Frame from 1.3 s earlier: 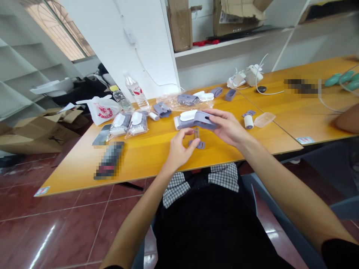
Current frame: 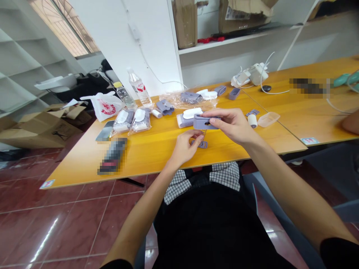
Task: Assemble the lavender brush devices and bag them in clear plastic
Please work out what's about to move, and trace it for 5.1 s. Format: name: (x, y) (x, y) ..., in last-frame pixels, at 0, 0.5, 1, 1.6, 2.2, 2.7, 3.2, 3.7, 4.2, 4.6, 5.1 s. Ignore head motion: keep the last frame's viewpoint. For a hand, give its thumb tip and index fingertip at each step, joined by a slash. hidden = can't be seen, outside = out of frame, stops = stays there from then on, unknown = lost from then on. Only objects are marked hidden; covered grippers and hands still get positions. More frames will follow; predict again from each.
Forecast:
lavender end cap: (205, 123) (207, 123) (202, 124) (215, 118) (218, 121) (222, 125) (232, 118) (231, 120) (227, 122) stops
lavender plate with metal spring: (202, 144) (202, 144) (202, 144) (210, 148) (210, 150) (203, 141) (207, 128) (204, 132) stops
lavender brush body with white bristles: (189, 118) (189, 118) (189, 118) (189, 118) (189, 118) (189, 118) (193, 117) (184, 122) (181, 130) stops
left hand: (203, 136)/(204, 136) (202, 136)/(203, 135) (202, 136)/(203, 135) (205, 149)/(202, 129) (216, 160)/(218, 145) (206, 141)/(206, 136) (189, 129)/(186, 112) (179, 132)/(175, 118) (174, 139)/(172, 124) (176, 141)/(174, 125) (176, 141)/(175, 125)
right hand: (207, 122)/(202, 117) (208, 122)/(205, 118) (203, 126)/(200, 121) (214, 118)/(215, 114) (217, 114)/(224, 117) (220, 119)/(216, 116) (232, 114)/(227, 109) (229, 116)/(227, 110) (225, 115)/(223, 113) (226, 113)/(225, 112) (223, 115)/(225, 113)

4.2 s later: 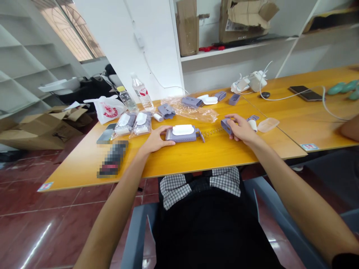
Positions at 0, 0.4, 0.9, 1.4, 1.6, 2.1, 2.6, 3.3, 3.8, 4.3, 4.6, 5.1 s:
lavender end cap: (227, 126) (228, 125) (227, 126) (224, 129) (221, 130) (211, 135) (212, 138) (213, 137) stops
lavender brush body with white bristles: (182, 134) (184, 135) (184, 135) (184, 135) (184, 135) (191, 137) (191, 139) (191, 138) (190, 139) (190, 139) (189, 138) (188, 136)
left hand: (175, 143)/(173, 128) (177, 144)/(176, 129) (177, 144)/(176, 129) (178, 144)/(176, 129) (178, 144)/(176, 129) (185, 149)/(182, 132) (184, 150)/(182, 132) (183, 150)/(182, 132) (183, 151)/(183, 133) (183, 150)/(182, 133) (182, 150)/(182, 132) (182, 148)/(180, 130)
right hand: (226, 120)/(224, 118) (226, 118)/(226, 117) (224, 120)/(225, 118) (221, 122)/(223, 121) (218, 123)/(219, 122) (211, 128)/(209, 130) (210, 129)/(208, 131) (211, 148)/(206, 130) stops

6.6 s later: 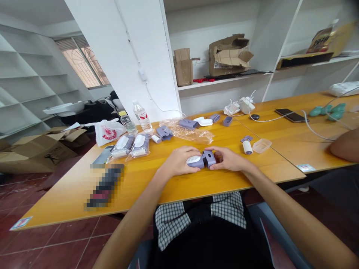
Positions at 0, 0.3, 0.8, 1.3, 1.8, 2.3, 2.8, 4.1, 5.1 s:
left hand: (200, 170)/(202, 157) (200, 171)/(204, 159) (200, 171)/(204, 159) (200, 171)/(204, 160) (200, 171)/(204, 160) (201, 171)/(205, 160) (201, 171)/(205, 160) (192, 176)/(187, 152) (194, 180)/(190, 163)

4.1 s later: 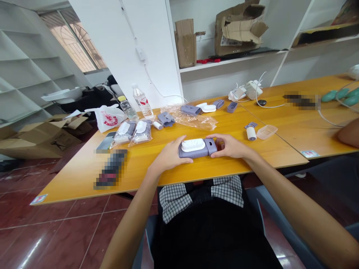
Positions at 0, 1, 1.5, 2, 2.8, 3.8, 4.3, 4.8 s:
left hand: (194, 160)/(189, 137) (195, 164)/(192, 149) (196, 164)/(193, 148) (195, 162)/(191, 146) (188, 156)/(180, 136) (176, 155)/(179, 145) stops
right hand: (210, 157)/(205, 140) (211, 160)/(204, 142) (212, 161)/(205, 144) (209, 160)/(203, 142) (208, 152)/(203, 136) (219, 147)/(216, 138) stops

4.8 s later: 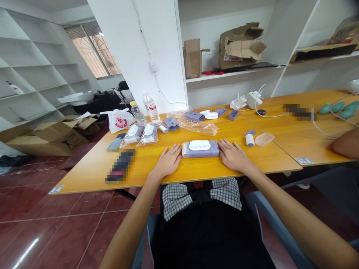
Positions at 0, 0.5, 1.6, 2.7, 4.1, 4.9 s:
lavender end cap: (214, 149) (214, 149) (214, 149) (218, 151) (219, 154) (223, 147)
lavender brush body with white bristles: (198, 149) (198, 149) (198, 149) (201, 153) (203, 150) (212, 140)
clear plastic bag: (196, 125) (196, 125) (196, 125) (196, 125) (199, 125) (178, 138)
right hand: (219, 151)/(217, 143) (219, 151)/(217, 143) (222, 152)/(218, 139) (211, 155)/(212, 139) (208, 159)/(210, 146) (219, 151)/(220, 135)

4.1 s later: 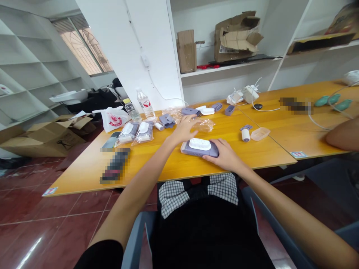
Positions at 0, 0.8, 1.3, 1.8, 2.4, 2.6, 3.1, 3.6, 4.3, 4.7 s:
lavender end cap: (214, 150) (218, 143) (224, 135) (226, 134) (226, 134) (226, 134) (226, 134) (226, 134) (218, 140) (223, 136)
lavender brush body with white bristles: (198, 147) (208, 137) (210, 135) (211, 134) (211, 134) (211, 134) (211, 134) (211, 134) (205, 138) (207, 134)
clear plastic bag: (194, 122) (172, 136) (182, 147) (182, 151) (183, 153) (183, 153) (180, 151) (174, 149) (172, 146) (177, 152)
left hand: (195, 132)/(200, 123) (176, 134)/(176, 130) (162, 152)/(160, 154) (160, 166)/(158, 168) (161, 177)/(162, 177) (164, 181)/(167, 177) (170, 175)/(171, 176) (169, 170)/(174, 163) (188, 165)/(182, 157) (167, 156)/(183, 144)
right hand: (203, 156)/(206, 142) (214, 148)/(215, 131) (216, 145)/(213, 139) (212, 148)/(209, 148) (216, 144)/(218, 145) (217, 142)/(220, 143) (212, 151)/(204, 145) (216, 144)/(213, 142) (210, 147)/(210, 125) (212, 147)/(210, 125)

